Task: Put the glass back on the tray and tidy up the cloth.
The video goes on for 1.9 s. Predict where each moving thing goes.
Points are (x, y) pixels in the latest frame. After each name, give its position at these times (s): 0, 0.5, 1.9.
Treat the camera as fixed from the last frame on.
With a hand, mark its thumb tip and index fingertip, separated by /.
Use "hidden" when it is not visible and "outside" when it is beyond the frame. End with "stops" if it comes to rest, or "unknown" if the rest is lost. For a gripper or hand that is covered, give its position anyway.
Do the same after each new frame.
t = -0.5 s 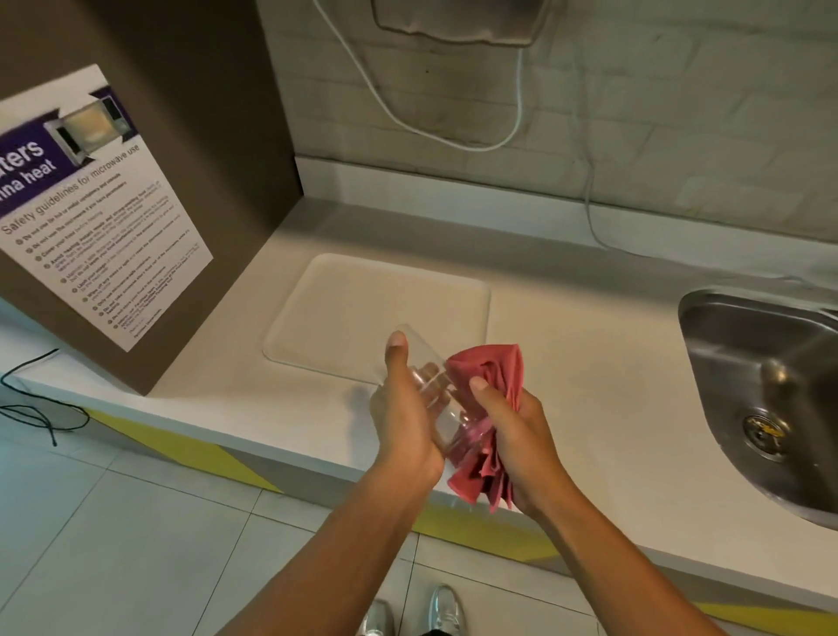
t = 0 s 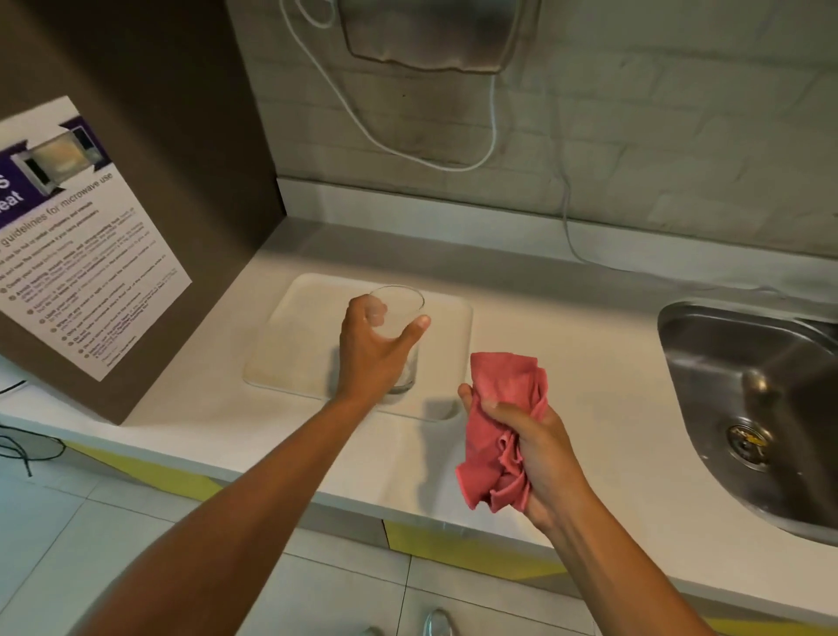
pink cloth: (501, 428) (508, 426) (518, 303)
left hand: (422, 318)/(384, 308) (423, 343)/(379, 320) (495, 315)/(504, 309)
right hand: (480, 403)/(478, 381) (523, 377)/(499, 380) (543, 311)/(537, 301)

